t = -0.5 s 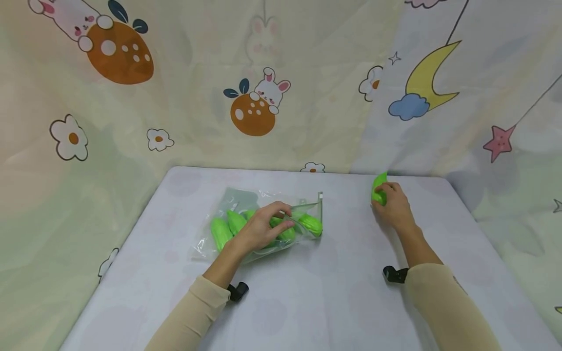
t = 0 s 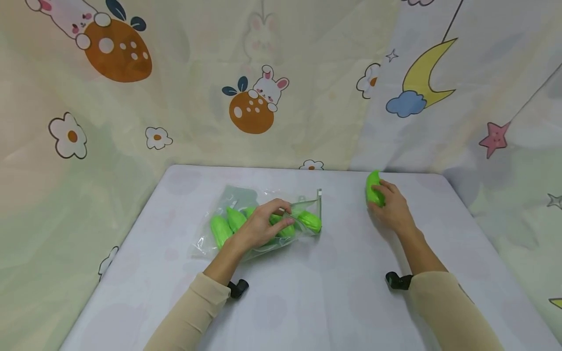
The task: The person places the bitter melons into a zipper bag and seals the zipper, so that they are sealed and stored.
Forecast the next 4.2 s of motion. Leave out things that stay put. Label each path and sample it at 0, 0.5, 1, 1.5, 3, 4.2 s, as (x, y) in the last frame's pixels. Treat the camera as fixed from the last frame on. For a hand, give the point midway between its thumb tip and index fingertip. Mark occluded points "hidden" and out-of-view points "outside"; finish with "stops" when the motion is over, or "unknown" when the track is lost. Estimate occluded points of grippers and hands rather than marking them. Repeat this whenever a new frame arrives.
green bitter melon: (374, 189) (370, 193) (354, 200) (342, 208) (329, 219) (315, 216)
right hand: (376, 195) (373, 198) (359, 208) (350, 217) (336, 224) (324, 222)

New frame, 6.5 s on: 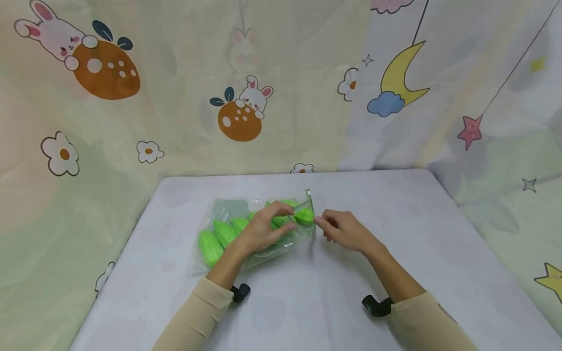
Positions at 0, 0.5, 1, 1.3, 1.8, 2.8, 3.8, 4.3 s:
green bitter melon: (303, 215) (303, 215) (303, 215) (303, 215) (303, 215) (283, 187) (284, 183) (289, 188)
clear zipper bag of bitter melons: (254, 231) (258, 234) (259, 233) (259, 232) (263, 233) (274, 234) (293, 237) (291, 238)
left hand: (297, 221) (299, 217) (307, 194) (306, 184) (302, 193) (272, 175) (260, 169) (269, 169)
right hand: (322, 228) (318, 254) (318, 259) (318, 259) (322, 259) (341, 226) (359, 192) (350, 185)

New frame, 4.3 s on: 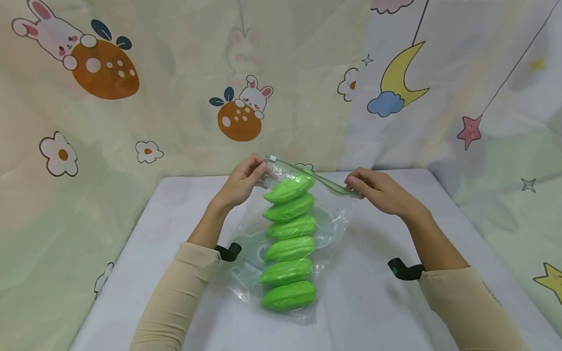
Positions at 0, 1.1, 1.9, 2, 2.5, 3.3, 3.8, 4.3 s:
green bitter melon: (290, 188) (302, 195) (305, 191) (304, 189) (305, 189) (312, 196) (302, 188) (305, 192)
left hand: (269, 169) (283, 176) (282, 166) (280, 164) (277, 165) (280, 168) (268, 163) (275, 168)
right hand: (351, 185) (293, 168) (299, 166) (301, 167) (312, 175) (333, 186) (354, 196) (367, 210)

